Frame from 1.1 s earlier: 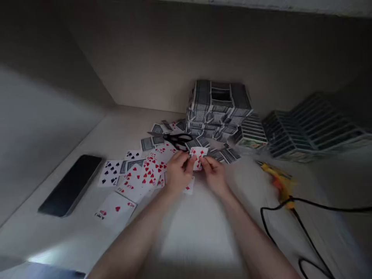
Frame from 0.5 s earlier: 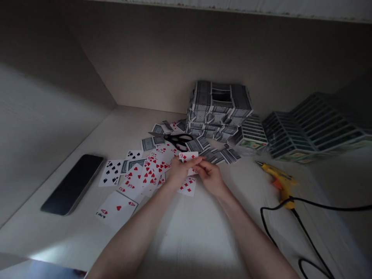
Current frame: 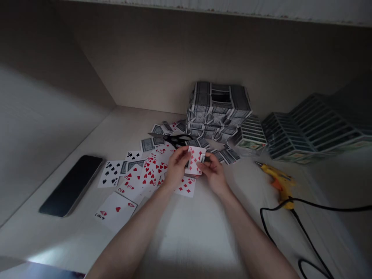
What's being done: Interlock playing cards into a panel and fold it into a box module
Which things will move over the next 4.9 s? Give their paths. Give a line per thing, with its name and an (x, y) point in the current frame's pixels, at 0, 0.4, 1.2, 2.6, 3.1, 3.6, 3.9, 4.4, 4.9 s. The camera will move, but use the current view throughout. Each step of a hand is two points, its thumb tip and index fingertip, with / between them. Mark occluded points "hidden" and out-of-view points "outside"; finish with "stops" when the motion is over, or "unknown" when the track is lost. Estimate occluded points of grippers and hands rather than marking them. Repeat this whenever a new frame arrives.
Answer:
nine of diamonds playing card: (195, 160) (197, 161) (197, 162) (198, 166) (197, 169) (198, 173) (197, 177) (195, 173) (195, 174)
left hand: (192, 153)/(192, 150) (193, 155)/(193, 149) (193, 156)/(193, 148) (193, 156)/(195, 157) (192, 157)/(196, 158) (190, 161)/(194, 162) (192, 165)/(196, 165) (194, 160)/(195, 160) (197, 158)/(195, 163)
right hand: (197, 163)/(199, 155) (204, 158)/(202, 152) (203, 158)/(202, 153) (204, 159)/(204, 158) (204, 161)/(205, 160) (206, 154)/(200, 170) (201, 163)/(204, 176) (201, 161)/(203, 176) (198, 162)/(197, 174)

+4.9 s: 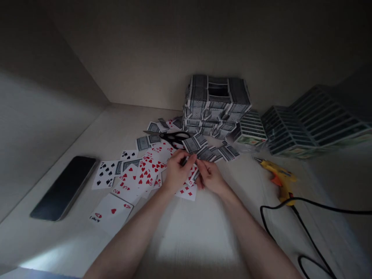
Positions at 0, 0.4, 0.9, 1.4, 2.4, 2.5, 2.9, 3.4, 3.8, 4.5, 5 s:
nine of diamonds playing card: (192, 174) (193, 173) (194, 173) (194, 173) (193, 171) (192, 171) (192, 171) (191, 170) (190, 160) (192, 158) (190, 166)
left hand: (195, 156)/(192, 162) (193, 156)/(193, 163) (192, 159)/(192, 164) (192, 160)/(193, 165) (191, 158)/(193, 161) (190, 156)/(192, 160) (190, 155)/(192, 161) (188, 153)/(187, 164) (183, 148)/(187, 153) (190, 153)/(186, 155) (190, 152)/(190, 157)
right hand: (195, 161)/(195, 173) (194, 161)/(194, 172) (195, 163)/(194, 174) (194, 163)/(194, 175) (193, 160)/(192, 172) (192, 161)/(191, 172) (191, 162)/(191, 172) (190, 163)/(190, 174) (197, 156)/(194, 162) (200, 155)/(198, 151) (194, 161)/(197, 170)

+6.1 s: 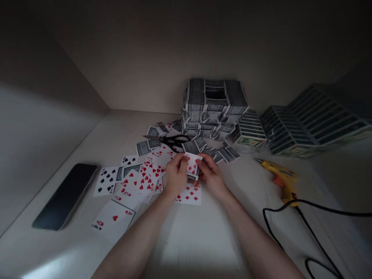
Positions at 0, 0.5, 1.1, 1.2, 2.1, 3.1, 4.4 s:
nine of diamonds playing card: (192, 165) (193, 165) (192, 168) (192, 168) (193, 175) (193, 171) (196, 175)
left hand: (186, 158)/(188, 164) (186, 158)/(188, 157) (188, 158)/(190, 159) (188, 159)/(190, 160) (188, 164)/(193, 167) (194, 156)/(194, 166) (194, 159)/(194, 167)
right hand: (197, 161)/(196, 158) (198, 162)/(195, 158) (198, 163)/(197, 161) (198, 164)/(198, 164) (195, 163)/(189, 173) (196, 163)/(192, 171) (197, 165)/(201, 178)

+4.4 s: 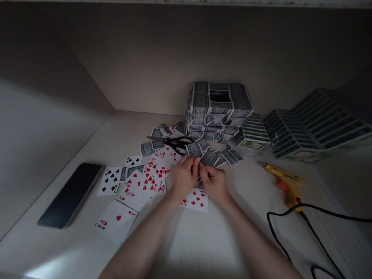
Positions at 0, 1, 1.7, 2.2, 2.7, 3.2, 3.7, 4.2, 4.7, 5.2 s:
nine of diamonds playing card: (199, 177) (198, 171) (196, 164) (197, 161) (196, 163) (198, 168) (209, 164) (214, 160) (211, 163) (207, 165)
folded playing card: hidden hidden hidden hidden hidden hidden (199, 162) (197, 152) (203, 164) (200, 165)
left hand: (197, 160)/(197, 169) (197, 159)/(192, 169) (189, 155)/(189, 162) (189, 158)/(192, 152) (190, 158)/(193, 150) (192, 160)/(200, 155) (189, 158)/(193, 155) (190, 157)/(187, 154) (198, 173)/(200, 171) (196, 172)/(198, 173)
right hand: (200, 166)/(204, 180) (201, 163)/(205, 175) (195, 167)/(203, 177) (201, 164)/(203, 175) (200, 166)/(201, 174) (201, 165)/(201, 161) (211, 158)/(203, 157) (225, 153)/(209, 157) (213, 158)/(208, 156) (206, 159)/(203, 157)

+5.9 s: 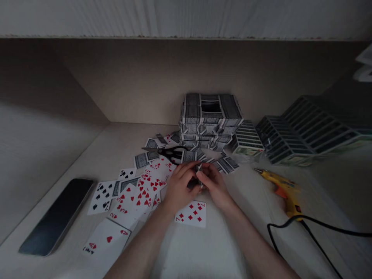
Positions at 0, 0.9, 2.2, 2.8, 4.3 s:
nine of diamonds playing card: (199, 177) (198, 172) (196, 168) (197, 168) (202, 170)
folded playing card: (194, 183) (194, 203) stops
right hand: (198, 173)/(199, 168) (193, 181)/(200, 163) (206, 167)/(202, 166) stops

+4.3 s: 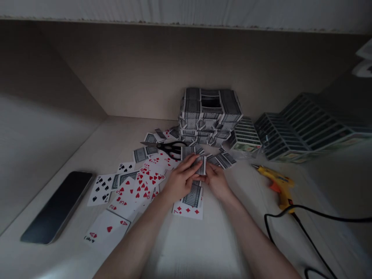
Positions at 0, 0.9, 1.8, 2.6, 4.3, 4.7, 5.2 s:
nine of diamonds playing card: (200, 165) (201, 162) (198, 162) (193, 166) hidden (209, 157) (207, 157)
folded playing card: (192, 195) (192, 195) (192, 195) (192, 195) (192, 195) (196, 201) (184, 172)
left hand: (193, 175)/(204, 163) (197, 173)/(204, 161) (196, 170)/(192, 170) (189, 164)/(185, 174) (181, 159)/(183, 172) (204, 217)/(208, 189) (188, 171)/(189, 162)
right hand: (202, 163)/(196, 164) (197, 168)/(194, 162) (198, 165)/(196, 165) (193, 169)/(192, 175) unknown

